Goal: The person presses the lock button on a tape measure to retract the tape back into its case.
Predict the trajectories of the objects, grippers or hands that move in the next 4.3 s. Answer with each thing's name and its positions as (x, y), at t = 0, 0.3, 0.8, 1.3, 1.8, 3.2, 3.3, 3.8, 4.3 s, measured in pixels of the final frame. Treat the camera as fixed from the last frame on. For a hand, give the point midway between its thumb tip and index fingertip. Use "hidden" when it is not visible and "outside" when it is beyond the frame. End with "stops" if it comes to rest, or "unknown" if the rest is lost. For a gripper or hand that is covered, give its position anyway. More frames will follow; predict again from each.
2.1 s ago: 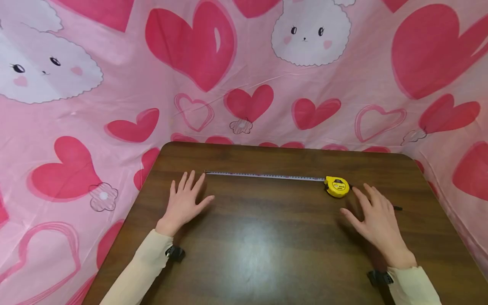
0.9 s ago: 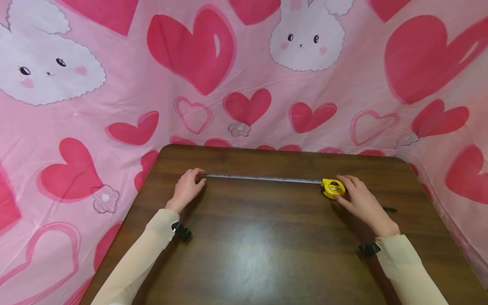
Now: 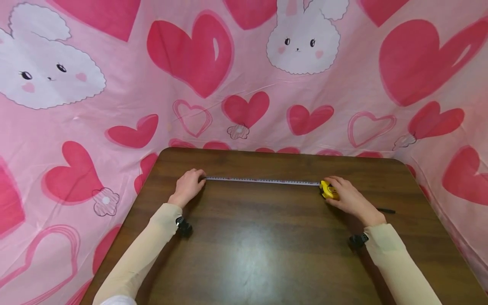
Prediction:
yellow tape measure: (329, 190) (329, 190) (328, 192) (331, 193) (334, 196) stops
right hand: (328, 192) (325, 192) (323, 195) (327, 200) (331, 205) (334, 208) (334, 207) (334, 197) (334, 199)

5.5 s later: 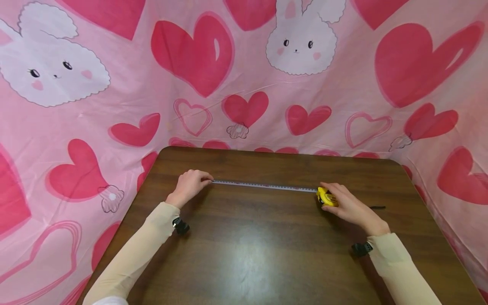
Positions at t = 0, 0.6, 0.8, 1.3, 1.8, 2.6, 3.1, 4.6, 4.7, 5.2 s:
yellow tape measure: (326, 197) (322, 197) (320, 196) (317, 195) (313, 194) (310, 193) (308, 194) (302, 193) stops
left hand: (212, 181) (215, 182) (217, 182) (220, 181) (221, 181) (224, 182) (225, 182) (230, 183) stops
right hand: (324, 197) (319, 197) (317, 197) (313, 195) (311, 194) (307, 194) (305, 194) (297, 194) unknown

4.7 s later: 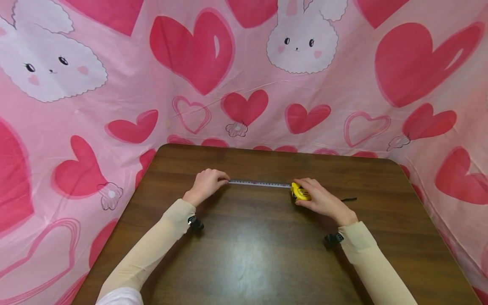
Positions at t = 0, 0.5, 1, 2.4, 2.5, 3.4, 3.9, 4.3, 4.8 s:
yellow tape measure: (300, 192) (298, 192) (297, 191) (293, 192) (293, 192) (291, 194) (290, 194) stops
left hand: (229, 182) (231, 182) (234, 182) (239, 183) (240, 183) (243, 186) (245, 186) stops

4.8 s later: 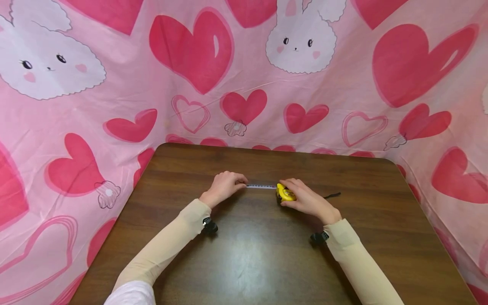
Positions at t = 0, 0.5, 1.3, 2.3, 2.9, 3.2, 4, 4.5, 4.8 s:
yellow tape measure: (285, 193) (283, 193) (281, 193) (277, 193) stops
left hand: (247, 186) (250, 186) (251, 186) (257, 187) (260, 186) stops
right hand: (281, 194) (279, 194) (277, 194) (273, 195) (270, 194) (270, 195) stops

